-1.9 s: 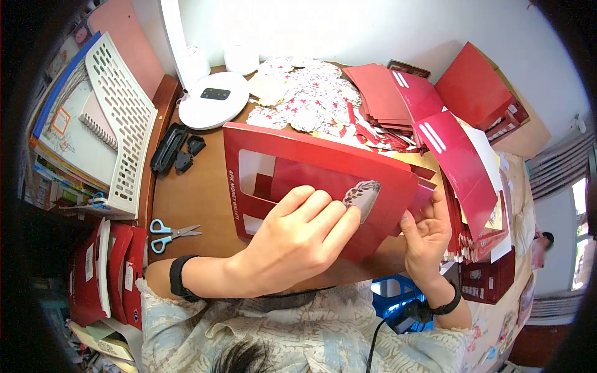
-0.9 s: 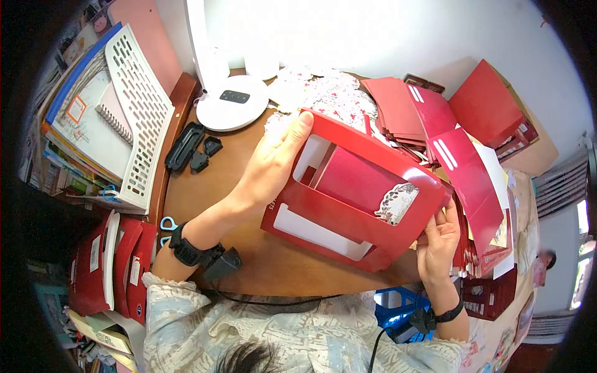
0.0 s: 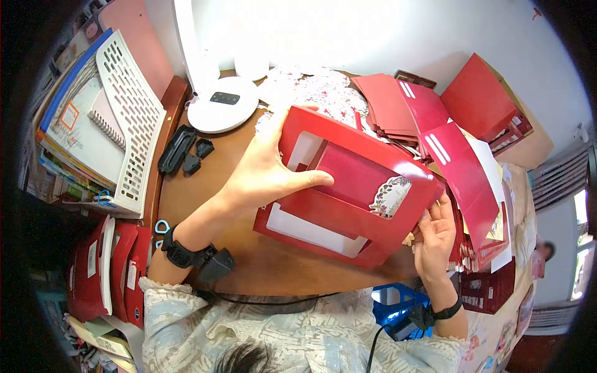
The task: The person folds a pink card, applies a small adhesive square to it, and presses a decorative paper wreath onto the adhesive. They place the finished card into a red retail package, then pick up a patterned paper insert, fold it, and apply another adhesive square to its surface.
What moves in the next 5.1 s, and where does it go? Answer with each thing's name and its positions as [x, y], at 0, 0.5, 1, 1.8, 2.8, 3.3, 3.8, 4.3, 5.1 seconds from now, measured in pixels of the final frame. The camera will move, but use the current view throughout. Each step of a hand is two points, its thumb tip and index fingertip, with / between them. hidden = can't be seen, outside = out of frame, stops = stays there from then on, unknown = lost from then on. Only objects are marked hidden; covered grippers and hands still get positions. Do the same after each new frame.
red retail package with windows: [340, 205] [344, 204] [352, 214] [347, 214] [345, 213] [351, 211] [351, 221] [353, 239] [358, 240]
pink card with paper wreath: [360, 178] [365, 177] [366, 182] [352, 192] [354, 188] [358, 193] [364, 202] [363, 221] [369, 227]
left hand: [333, 180]/[313, 105] [334, 174]/[306, 107] [358, 196]/[379, 147] [329, 135]/[313, 69] [337, 173]/[325, 118] [334, 172]/[326, 116] [337, 187]/[337, 123] [345, 201]/[345, 139] [346, 208]/[352, 142]
right hand: [418, 210]/[428, 184] [417, 208]/[432, 176] [413, 212]/[425, 180] [414, 227]/[429, 193] [416, 229]/[411, 206] [429, 245]/[416, 197] [426, 257]/[417, 198] unknown

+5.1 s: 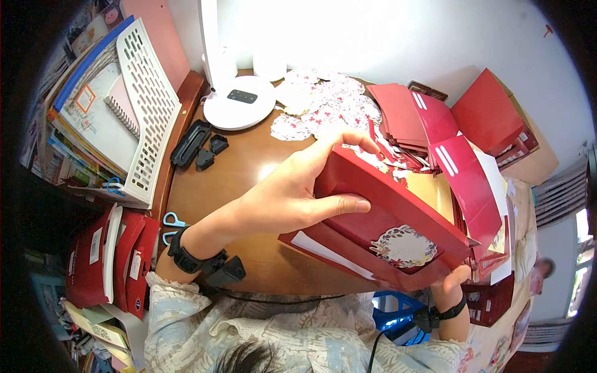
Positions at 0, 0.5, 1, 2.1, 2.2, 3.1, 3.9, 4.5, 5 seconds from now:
red retail package with windows: [370, 242] [372, 247] [373, 245] [360, 207] [355, 190] [414, 207] [402, 208] [399, 234] [387, 235]
pink card with paper wreath: [381, 230] [383, 235] [381, 239] [372, 188] [365, 167] [373, 220] [360, 212] [393, 213] [394, 214]
left hand: [362, 210]/[371, 149] [361, 218]/[373, 146] [362, 224]/[376, 152] [342, 170]/[348, 124] [330, 144]/[329, 108] [350, 223]/[360, 185] [351, 217]/[362, 165] [353, 218]/[383, 194] [356, 212]/[385, 196]
right hand: [441, 295]/[423, 223] [437, 300]/[422, 227] [442, 304]/[427, 235] [440, 266]/[428, 208] [438, 243]/[440, 195] [443, 244]/[452, 229] [424, 245]/[438, 222] [393, 288]/[409, 259] [383, 276]/[398, 250]

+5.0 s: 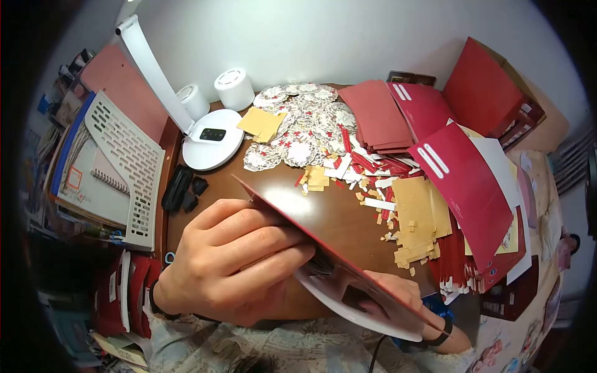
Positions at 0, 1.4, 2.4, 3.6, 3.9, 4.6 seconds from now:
red retail package with windows: [340, 272] [340, 272] [345, 269] [342, 267] [366, 210] [348, 223]
pink card with paper wreath: [319, 265] [328, 262] [330, 257] [330, 265] [317, 227] [314, 247]
left hand: [275, 266]/[301, 250] [281, 298]/[303, 257] [310, 297]/[307, 243] [305, 312]/[305, 251] [236, 168]/[243, 128] [294, 214]/[303, 168]
right hand: [360, 303]/[367, 279] [358, 295]/[370, 279] [360, 297]/[365, 278] [361, 296]/[364, 277] [382, 269]/[388, 253] [402, 253]/[399, 229]

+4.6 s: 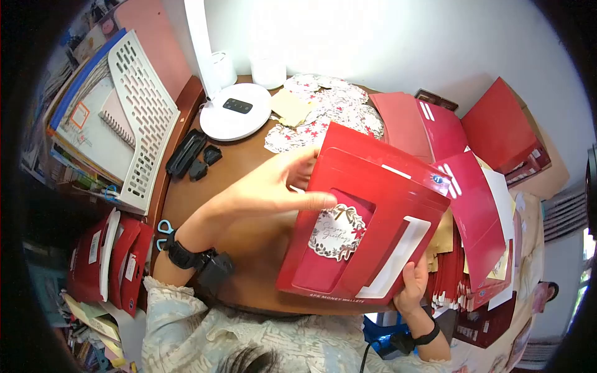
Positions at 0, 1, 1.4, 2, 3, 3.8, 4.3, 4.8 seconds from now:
red retail package with windows: [371, 222] [346, 232] [343, 236] [337, 243] [309, 217] [250, 153] [213, 160] [209, 170]
pink card with paper wreath: [333, 241] [307, 253] [301, 257] [296, 265] [267, 239] [208, 165] [186, 160] [180, 176]
left hand: [335, 202]/[344, 160] [295, 181]/[301, 163] [293, 193]/[303, 168] [291, 201]/[303, 175] [252, 172]/[272, 141] [199, 130]/[208, 112] [177, 138]/[175, 124] [183, 107]/[186, 88]
right hand: [411, 261]/[409, 238] [388, 266]/[388, 239] [399, 251]/[394, 229] [406, 223]/[398, 206] [341, 272]/[341, 249] [358, 256]/[361, 229] [358, 259]/[359, 235] [392, 278]/[396, 255]

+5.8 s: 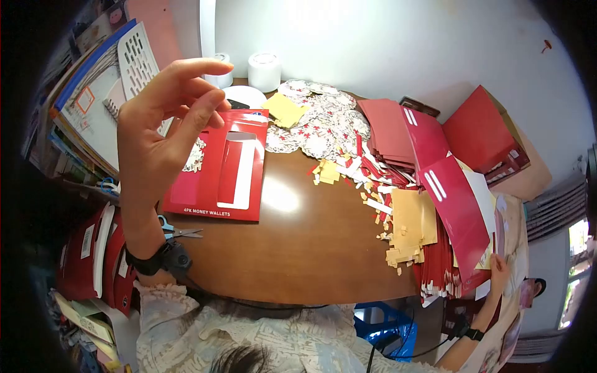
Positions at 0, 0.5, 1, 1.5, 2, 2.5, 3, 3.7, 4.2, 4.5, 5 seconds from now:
bow-patterned paper insert with white back: hidden hidden hidden hidden hidden [514, 249] [451, 207] [336, 259] [338, 237] [349, 214] [370, 214]
left hand: [213, 96]/[225, 66] [239, 310]/[272, 313] outside [266, 330]/[308, 334] [224, 151]/[244, 121] [241, 113]/[257, 106] [293, 133]/[296, 93] [294, 212]/[306, 197] [295, 180]/[308, 163] [285, 160]/[296, 145] [269, 242]/[280, 226]
right hand: [490, 256]/[493, 254] [490, 255]/[491, 253] [487, 262]/[485, 259] [490, 270]/[486, 267] [499, 287]/[501, 288] [534, 273]/[538, 275] [504, 282]/[513, 274] [399, 246]/[406, 227] [414, 242]/[434, 214] [418, 255]/[430, 250] [425, 282]/[445, 279]

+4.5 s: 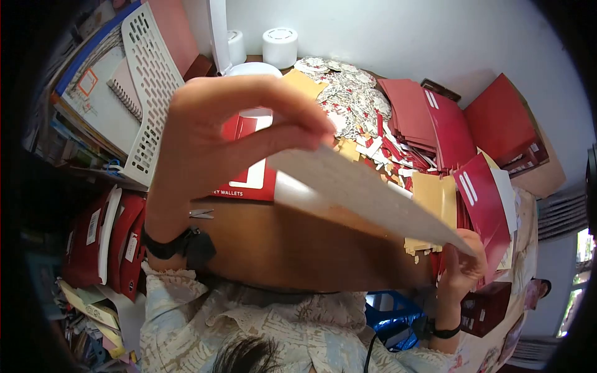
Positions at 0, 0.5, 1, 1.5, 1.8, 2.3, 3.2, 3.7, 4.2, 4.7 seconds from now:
bow-patterned paper insert with white back: [373, 196] [397, 197] [394, 208] [389, 199] [387, 195] [386, 221] [340, 241] [330, 234] [328, 232] [341, 238]
left hand: [306, 131]/[320, 113] [286, 226]/[299, 208] [279, 221]/[325, 120] [249, 162]/[297, 140] [241, 150]/[288, 133] [258, 151]/[267, 123] [323, 187]/[310, 185] [323, 189]/[308, 185] [317, 185]/[301, 180] [337, 204]/[334, 198]
right hand: [440, 245]/[452, 240] [446, 275]/[466, 272] [438, 295]/[463, 291] [423, 291]/[419, 294] [416, 290]/[413, 294] [445, 296]/[466, 300] [394, 239]/[405, 201] [335, 243]/[355, 199] [342, 247]/[350, 213] [348, 246]/[353, 212]

